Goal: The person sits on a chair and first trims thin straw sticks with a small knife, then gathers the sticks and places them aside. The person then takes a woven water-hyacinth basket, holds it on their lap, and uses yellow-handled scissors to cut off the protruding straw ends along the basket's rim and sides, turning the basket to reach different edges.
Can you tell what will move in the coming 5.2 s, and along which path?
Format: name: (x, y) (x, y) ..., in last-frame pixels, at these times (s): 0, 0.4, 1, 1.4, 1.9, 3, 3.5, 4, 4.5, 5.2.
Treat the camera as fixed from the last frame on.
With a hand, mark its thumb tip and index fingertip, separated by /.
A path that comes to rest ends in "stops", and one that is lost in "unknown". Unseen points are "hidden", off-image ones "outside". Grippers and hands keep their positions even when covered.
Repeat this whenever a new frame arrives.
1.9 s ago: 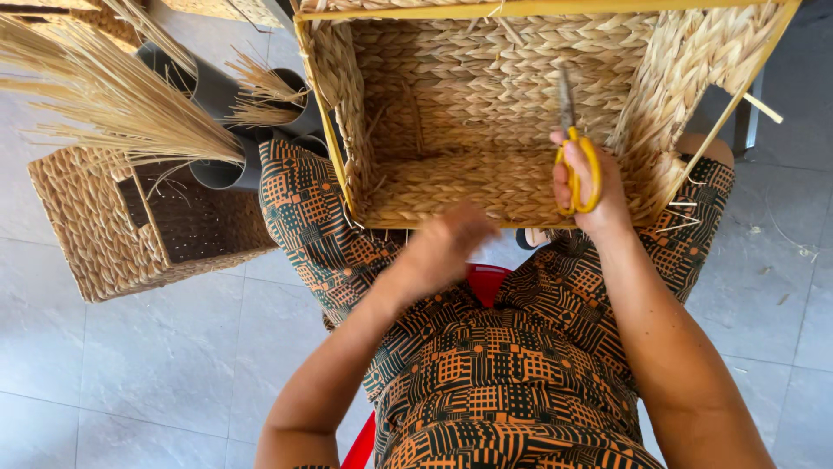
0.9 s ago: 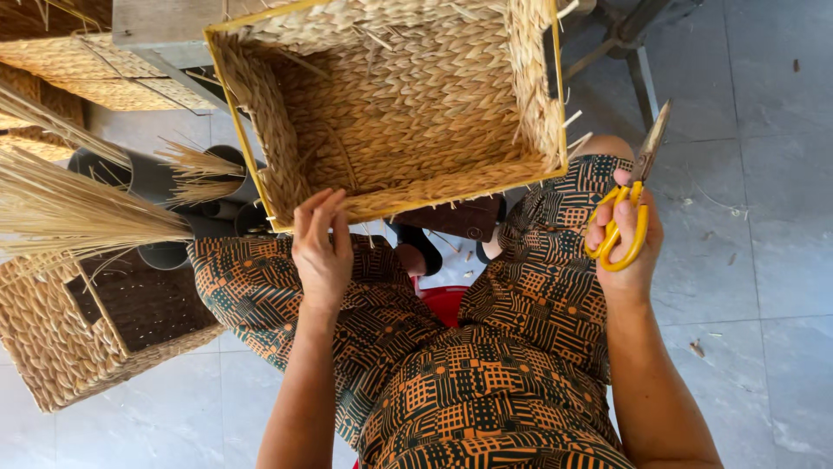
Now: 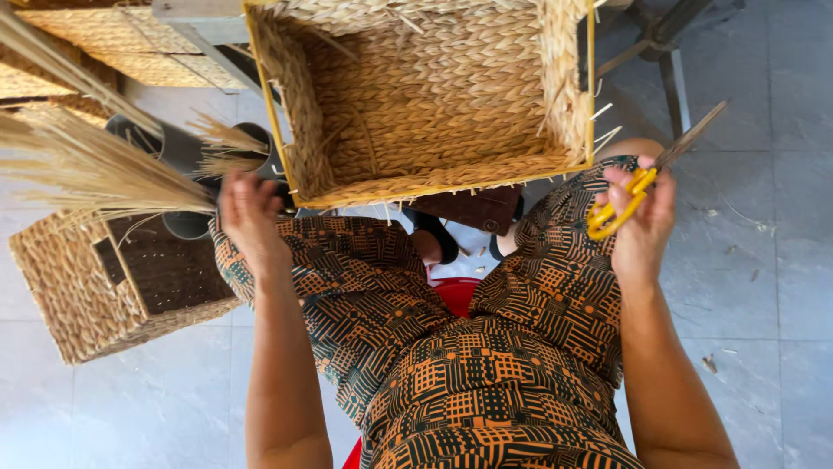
woven basket with yellow rim: (427, 94) (439, 76) (439, 179) (430, 171) (423, 162) (418, 154) stops
yellow-handled scissors: (644, 177) (664, 102) (669, 125) (704, 156) (677, 238) (663, 206) (660, 204) (661, 204) (685, 199) (668, 218)
left hand: (238, 183)/(236, 169) (261, 167)/(267, 135) (234, 164)/(246, 135) (215, 148)/(245, 125) (211, 121)/(244, 106) (213, 102)/(242, 90) (215, 98)/(248, 88) stops
right hand: (615, 192)/(642, 166) (634, 120)/(662, 90) (652, 136)/(662, 109) (686, 174)/(697, 139) (648, 257)/(680, 216) (647, 220)/(648, 188) (645, 222)/(649, 183) (640, 225)/(649, 183) (654, 229)/(675, 181) (647, 239)/(660, 197)

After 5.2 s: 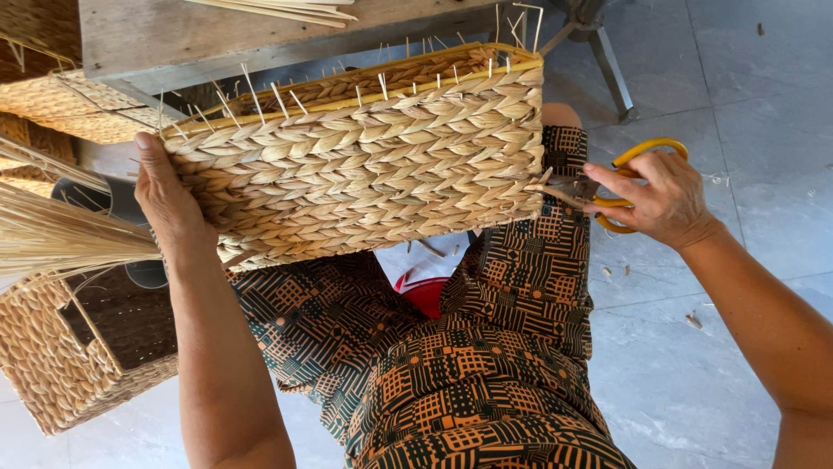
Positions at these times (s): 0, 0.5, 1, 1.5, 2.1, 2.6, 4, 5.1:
woven basket with yellow rim: (364, 162) (365, 158) (365, 156) (409, 151) (431, 140) (394, 132) stops
yellow-handled scissors: (601, 189) (587, 186) (587, 193) (580, 140) (582, 131) (449, 123) (393, 101) (385, 106)
left hand: (136, 141)/(177, 128) (135, 141)/(179, 127) (142, 136)/(183, 125) (179, 172)/(213, 159) (225, 184)/(204, 170) (321, 102)/(307, 94) (302, 101)/(284, 95) (295, 89)/(284, 89)
right hand: (588, 212)/(589, 171) (574, 210)/(572, 169) (570, 216)/(575, 164) (557, 153)/(574, 105) (555, 146)/(579, 94) (442, 159)/(430, 96) (406, 140)/(372, 85) (402, 144)/(361, 91)

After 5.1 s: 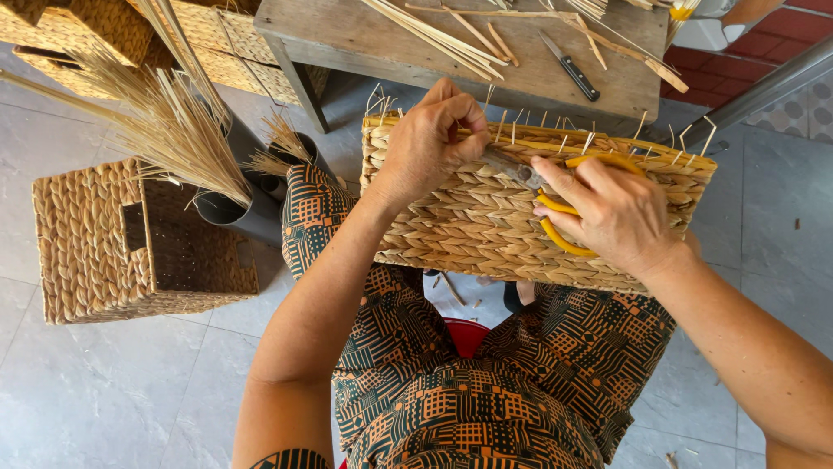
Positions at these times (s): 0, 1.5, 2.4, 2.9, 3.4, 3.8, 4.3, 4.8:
woven basket with yellow rim: (527, 202) (535, 199) (534, 200) (522, 192) (525, 209) (522, 204) (522, 191) (432, 180)
yellow-handled scissors: (544, 182) (476, 249) (479, 273) (604, 258) (594, 279) (597, 277) (589, 270) (473, 213)
left hand: (481, 138)/(475, 135) (375, 240)/(368, 234) (298, 184)/(296, 181) (359, 124)/(350, 87) (353, 164)/(367, 137) (355, 172)/(368, 145) (357, 206)/(353, 184) (369, 189)/(360, 179)
right hand: (537, 217)/(534, 163) (481, 279)/(457, 232) (477, 296)/(461, 249) (579, 263)/(612, 229) (576, 288)/(605, 261) (578, 288)/(604, 260) (568, 281)/(592, 245) (478, 232)/(468, 193)

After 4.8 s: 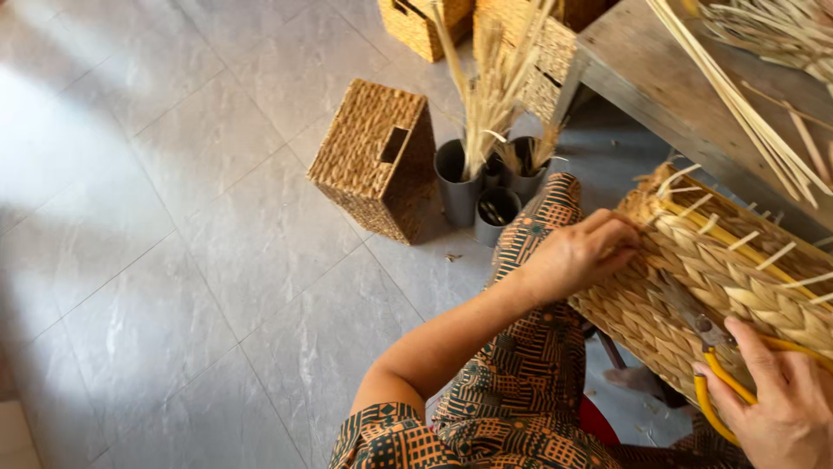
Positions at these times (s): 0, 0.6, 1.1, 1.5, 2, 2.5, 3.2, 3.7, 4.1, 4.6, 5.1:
woven basket with yellow rim: (722, 293) (719, 293) (816, 369) (830, 372) outside (832, 377) (825, 356) (821, 333) (816, 327) (816, 319) (818, 318)
yellow-handled scissors: (718, 345) (697, 316) (695, 340) (695, 331) (678, 334) (774, 426) outside outside outside outside outside
left hand: (631, 256)/(630, 241) (624, 251)/(626, 235) (609, 266)/(611, 256) (610, 263)/(616, 255) (609, 261)/(626, 252) (621, 250)/(637, 233) (709, 322)/(759, 304) (706, 312)/(759, 292) (692, 309)/(747, 289) (695, 303)/(745, 284) (693, 304)/(741, 283)
right hand: (705, 366)/(733, 324) (692, 347)/(697, 294) (685, 368)/(703, 320) (693, 364)/(693, 311) (671, 364)/(676, 310) (738, 444)/(777, 392) (824, 438)/outside (826, 412)/outside (820, 432)/outside (780, 392)/outside (791, 373)/outside

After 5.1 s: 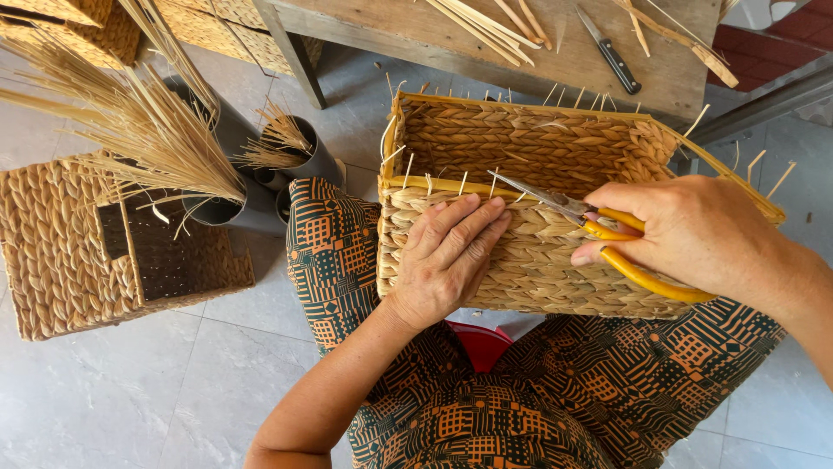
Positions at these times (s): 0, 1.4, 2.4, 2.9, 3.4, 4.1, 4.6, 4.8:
woven basket with yellow rim: (566, 208) (556, 208) (559, 207) (560, 208) (572, 203) (579, 200) (588, 221) (587, 217)
yellow-handled scissors: (594, 224) (539, 196) (498, 169) (517, 149) (496, 273) (480, 243) (498, 290) (532, 306)
left hand: (485, 246)/(503, 215) (484, 245)/(504, 213) (432, 231)/(445, 201) (421, 221)/(423, 190) (421, 195)/(424, 170) (431, 186)/(422, 172) (409, 207)/(420, 186) (412, 208)/(416, 187)
right hand: (571, 267)/(591, 216) (521, 251)/(543, 176) (478, 226)/(481, 154) (501, 201)/(514, 137) (502, 294)/(489, 242) (468, 274)/(476, 218) (490, 326)/(494, 263) (525, 334)/(530, 277)

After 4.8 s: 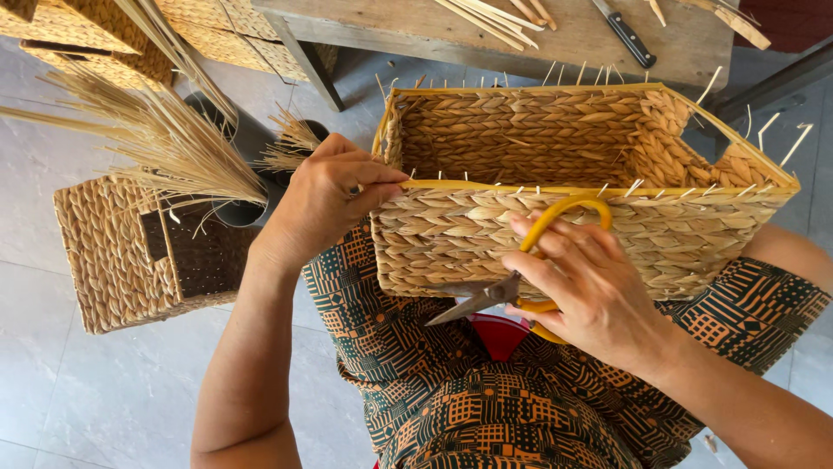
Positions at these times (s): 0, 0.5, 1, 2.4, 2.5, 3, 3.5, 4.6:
woven basket with yellow rim: (566, 193) (572, 186) (576, 192) (582, 187) (583, 187) (599, 189) (596, 189) (585, 193)
yellow-handled scissors: (518, 284) (517, 255) (514, 273) (686, 231) (702, 230) outside (731, 265) (688, 277)
left hand: (397, 195)/(400, 174) (405, 187)/(409, 163) (409, 194)/(407, 170) (595, 200)/(572, 188) (594, 199)/(574, 185) (590, 193)/(588, 177) (609, 196)/(606, 183) (620, 202)/(611, 187)
right hand: (515, 313)/(510, 255) (517, 263)/(506, 230) (511, 300)/(511, 251) (656, 258)/(683, 231) (670, 255)/(698, 225) (776, 270)/outside (682, 290)/(739, 238) (660, 308)/(698, 253)

